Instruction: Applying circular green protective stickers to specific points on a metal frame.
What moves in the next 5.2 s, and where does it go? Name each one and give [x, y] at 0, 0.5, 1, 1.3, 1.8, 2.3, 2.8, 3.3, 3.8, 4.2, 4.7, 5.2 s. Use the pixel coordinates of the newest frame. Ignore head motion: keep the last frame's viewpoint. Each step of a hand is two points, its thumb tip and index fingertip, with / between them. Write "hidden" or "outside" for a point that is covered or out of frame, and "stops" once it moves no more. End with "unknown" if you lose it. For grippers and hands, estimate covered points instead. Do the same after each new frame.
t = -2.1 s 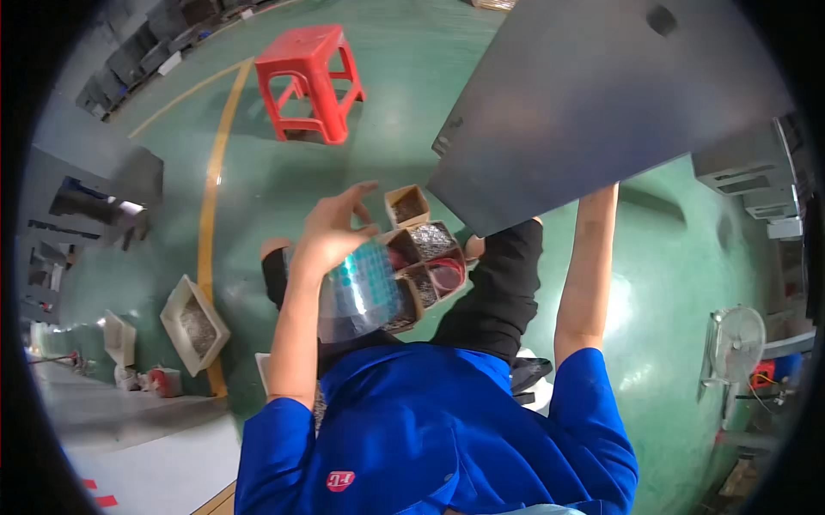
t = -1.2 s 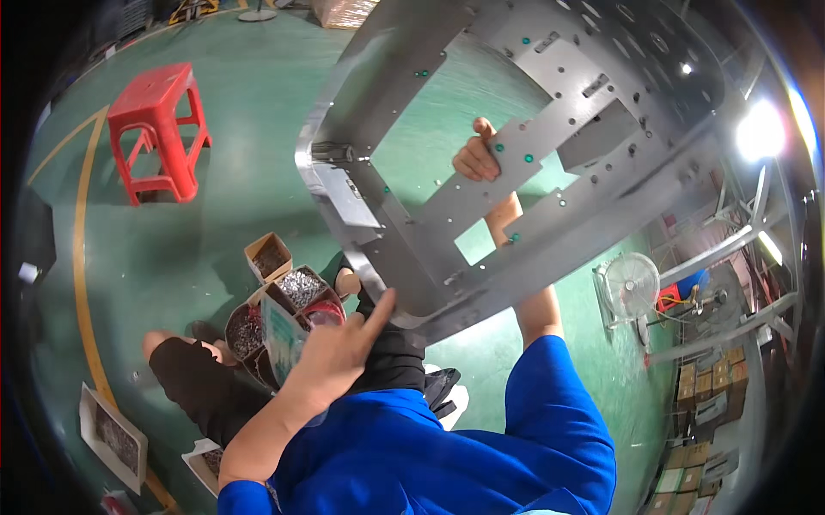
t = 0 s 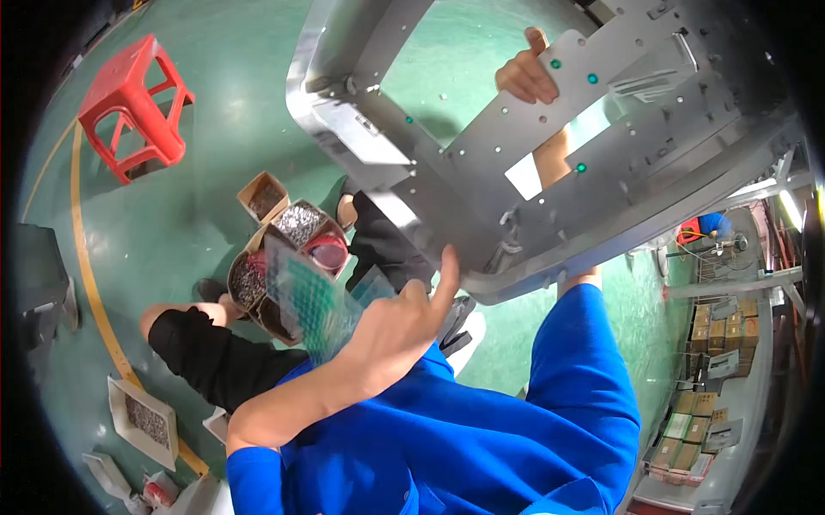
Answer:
clear sheets of green dot stickers: [313, 299] [300, 292] [270, 344] [229, 338] [176, 308] [150, 294] [173, 401] [190, 500] [230, 454] [244, 448] [252, 433] [246, 442]
grey metal frame: [541, 116] [521, 112] [492, 98] [482, 21] [562, 20] [581, 45] [622, 204] stops
left hand: [414, 314]/[449, 250] [397, 282]/[426, 216] [298, 261]/[269, 216] [181, 255]/[155, 231] [125, 205]/[80, 215] [86, 215]/[66, 215] [102, 353]/[87, 348] [119, 495]/[117, 481] [194, 437]/[188, 424] [217, 435]/[202, 415] [213, 423]/[198, 409] [197, 436]/[182, 427]
right hand: [567, 53]/[526, 30] [569, 59]/[537, 31] [568, 33]/[536, 12] [576, 35]/[541, 17] [598, 46]/[573, 27] [592, 59]/[590, 48] [391, 98]/[402, 66] [180, 454]/[105, 410] [158, 450]/[91, 414] [148, 417]/[82, 373] [157, 424]/[86, 379] [162, 376]/[118, 305]

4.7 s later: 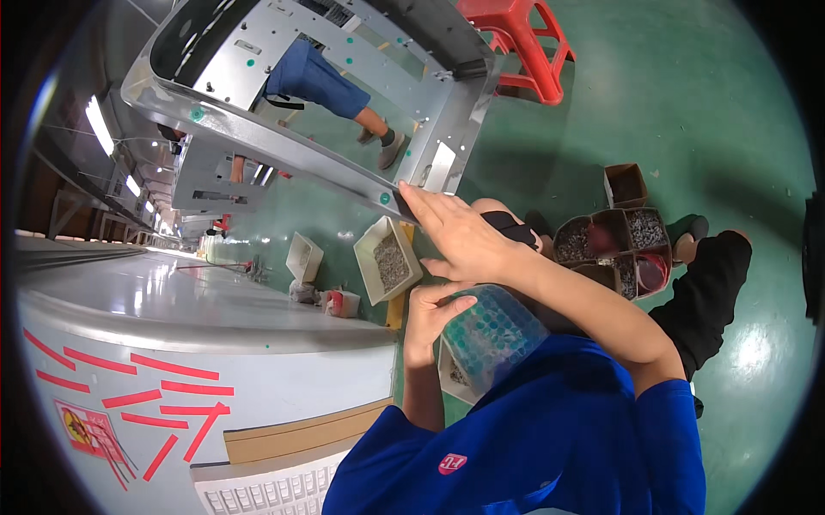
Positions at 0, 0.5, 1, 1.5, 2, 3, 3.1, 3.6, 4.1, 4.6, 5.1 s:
clear sheets of green dot stickers: [492, 335] [490, 335] [532, 283] [550, 283] [561, 277] [582, 308] [578, 305] [590, 287] [641, 242] [557, 102] [534, 154]
grey metal frame: [316, 97] [325, 98] [596, 97] [671, 63] [671, 63] [671, 63] [671, 63] [671, 63] [671, 63] outside outside
left hand: [473, 301]/[472, 283] [458, 296]/[455, 280] [501, 223]/[491, 231] [535, 214]/[533, 210] [572, 230]/[570, 210] [601, 265]/[601, 256] [605, 263]/[603, 253] [637, 242]/[632, 231] [650, 186]/[640, 122] [575, 42]/outside [530, 8]/[527, 4]
right hand: [433, 261]/[409, 183] [486, 235]/[500, 160] [694, 146]/[684, 105] [792, 199]/[790, 154] [597, 215]/[610, 175] [614, 266]/[619, 246] [617, 266]/[622, 246] [650, 240]/[655, 225] [715, 170]/[727, 165] [747, 51]/[737, 45] unknown

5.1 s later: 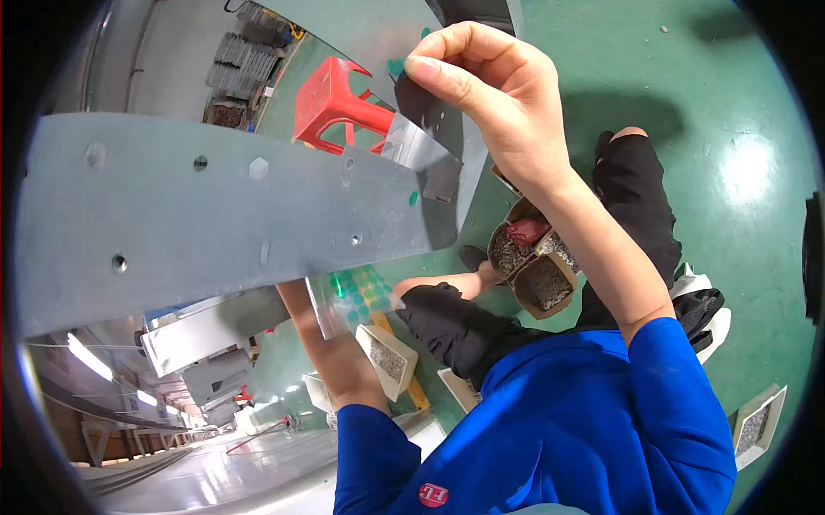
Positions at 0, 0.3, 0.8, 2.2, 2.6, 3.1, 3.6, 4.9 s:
clear sheets of green dot stickers: [352, 299] [345, 320] [345, 330] [356, 298] [460, 305] [559, 321] [556, 363] [463, 340]
grey metal frame: [271, 161] [254, 183] [253, 191] [252, 128] outside [488, 56] hidden hidden
left hand: [273, 197]/[273, 190] [272, 215]/[274, 215] [271, 235]/[280, 219] [286, 199]/[282, 178] [458, 165]/[417, 94] [758, 292]/[773, 155] [666, 287]/[609, 157] [414, 277]/[411, 276]
right hand: [410, 68]/[405, 66] [404, 80]/[397, 78] [397, 90]/[390, 87] [442, 2]/outside outside unknown

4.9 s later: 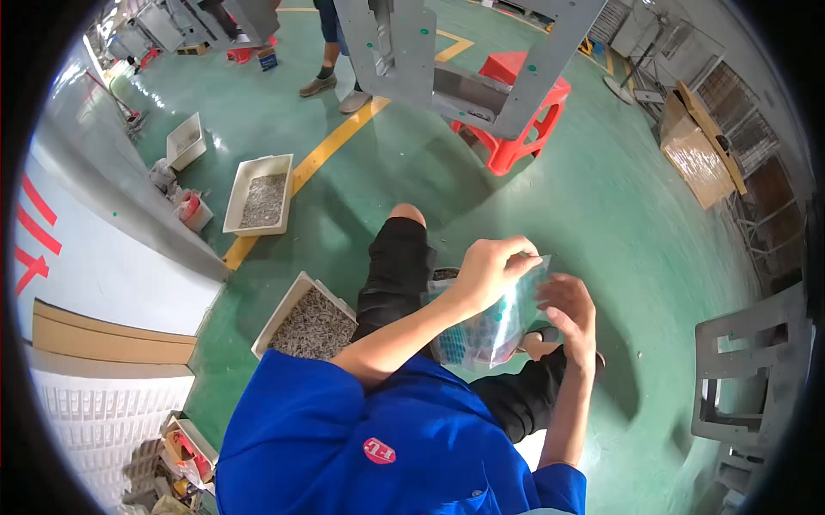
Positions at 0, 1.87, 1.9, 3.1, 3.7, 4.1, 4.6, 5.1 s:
clear sheets of green dot stickers: [487, 319] [466, 366] [466, 365] [491, 279] [499, 284] [513, 341] [512, 353] [515, 358]
grey metal frame: [458, 58] [458, 58] [458, 58] [458, 58] [534, 127] [483, 126] [484, 114] [488, 109]
left hand: [535, 262]/[530, 257] [522, 316]/[523, 306] [521, 316]/[523, 306] [523, 229]/[529, 178] [530, 249]/[533, 198] [531, 308]/[549, 255] [534, 321]/[552, 263] [537, 322]/[556, 263]
right hand: [552, 308]/[558, 275] [536, 317]/[546, 301] [535, 317]/[545, 300] [553, 263]/[567, 260] [600, 210]/[609, 213] [636, 255]/[643, 254] [641, 262]/[647, 262] [650, 259]/[655, 257]

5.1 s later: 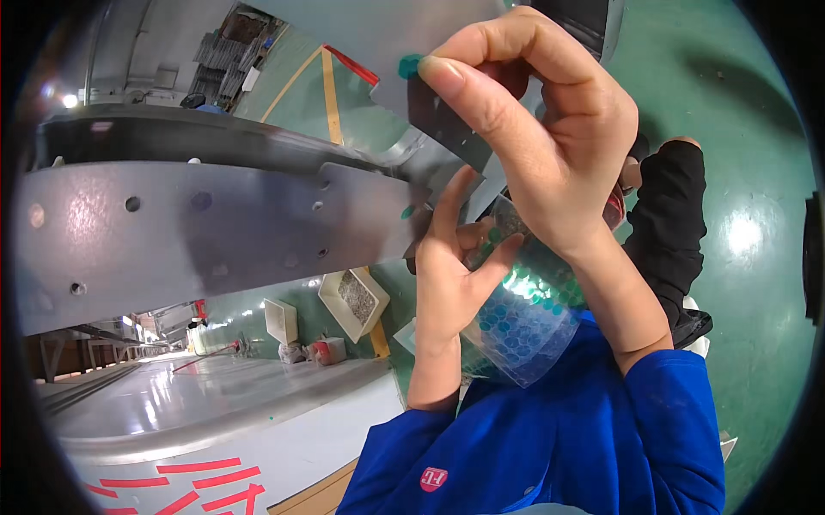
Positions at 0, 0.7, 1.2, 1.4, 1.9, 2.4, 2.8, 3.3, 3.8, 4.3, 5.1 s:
clear sheets of green dot stickers: [522, 303] [527, 295] [537, 279] [530, 268] [429, 145] [465, 221] [490, 245] [518, 288] [521, 299] [511, 314] [521, 304]
grey metal frame: [297, 148] [300, 134] [302, 107] [300, 71] outside outside outside outside outside [385, 15] outside
left hand: [515, 241]/[466, 169] [523, 235]/[474, 159] [527, 225]/[486, 147] [522, 200]/[491, 124] [424, 81]/[417, 45] [474, 161]/[457, 93] [500, 177]/[482, 100] [517, 203]/[489, 132] [512, 217]/[478, 145] [509, 194]/[451, 112] [532, 220]/[492, 118]
right hand: [438, 83]/[443, 66] [464, 62]/[472, 47] [471, 19]/[530, 11] outside unknown

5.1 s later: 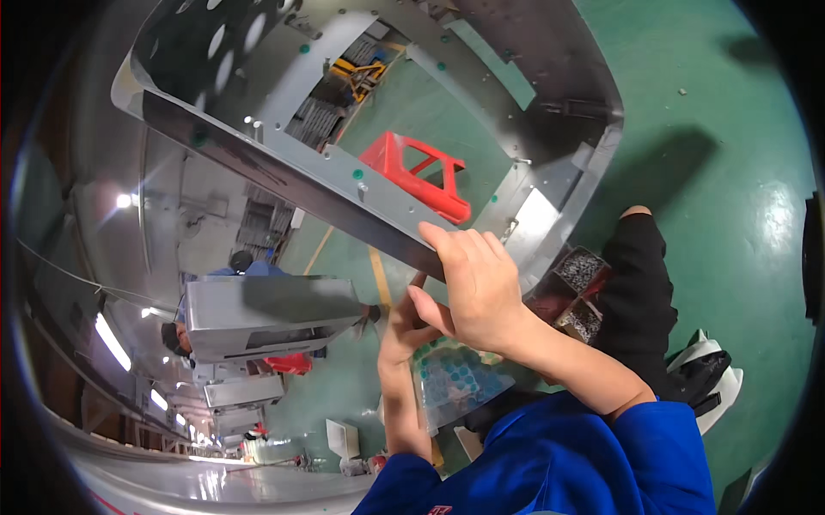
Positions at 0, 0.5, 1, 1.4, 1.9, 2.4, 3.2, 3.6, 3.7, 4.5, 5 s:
clear sheets of green dot stickers: [458, 382] [477, 400] [499, 416] [499, 411] [504, 401] [492, 404] [381, 329] [397, 352] [427, 372] [449, 401] [453, 409]
grey metal frame: [380, 129] [443, 123] [513, 248] [532, 178] [573, 256] stops
left hand: [451, 325]/[423, 265] [476, 361]/[463, 289] [510, 388]/[515, 339] [503, 378]/[510, 345] [498, 355]/[489, 329] [457, 353]/[460, 346] [312, 306]/[315, 306] [356, 309]/[355, 308] [394, 319]/[391, 318] [402, 381]/[392, 372] [439, 400]/[432, 392]
right hand: [420, 288]/[429, 223] [595, 236]/[592, 210] unknown

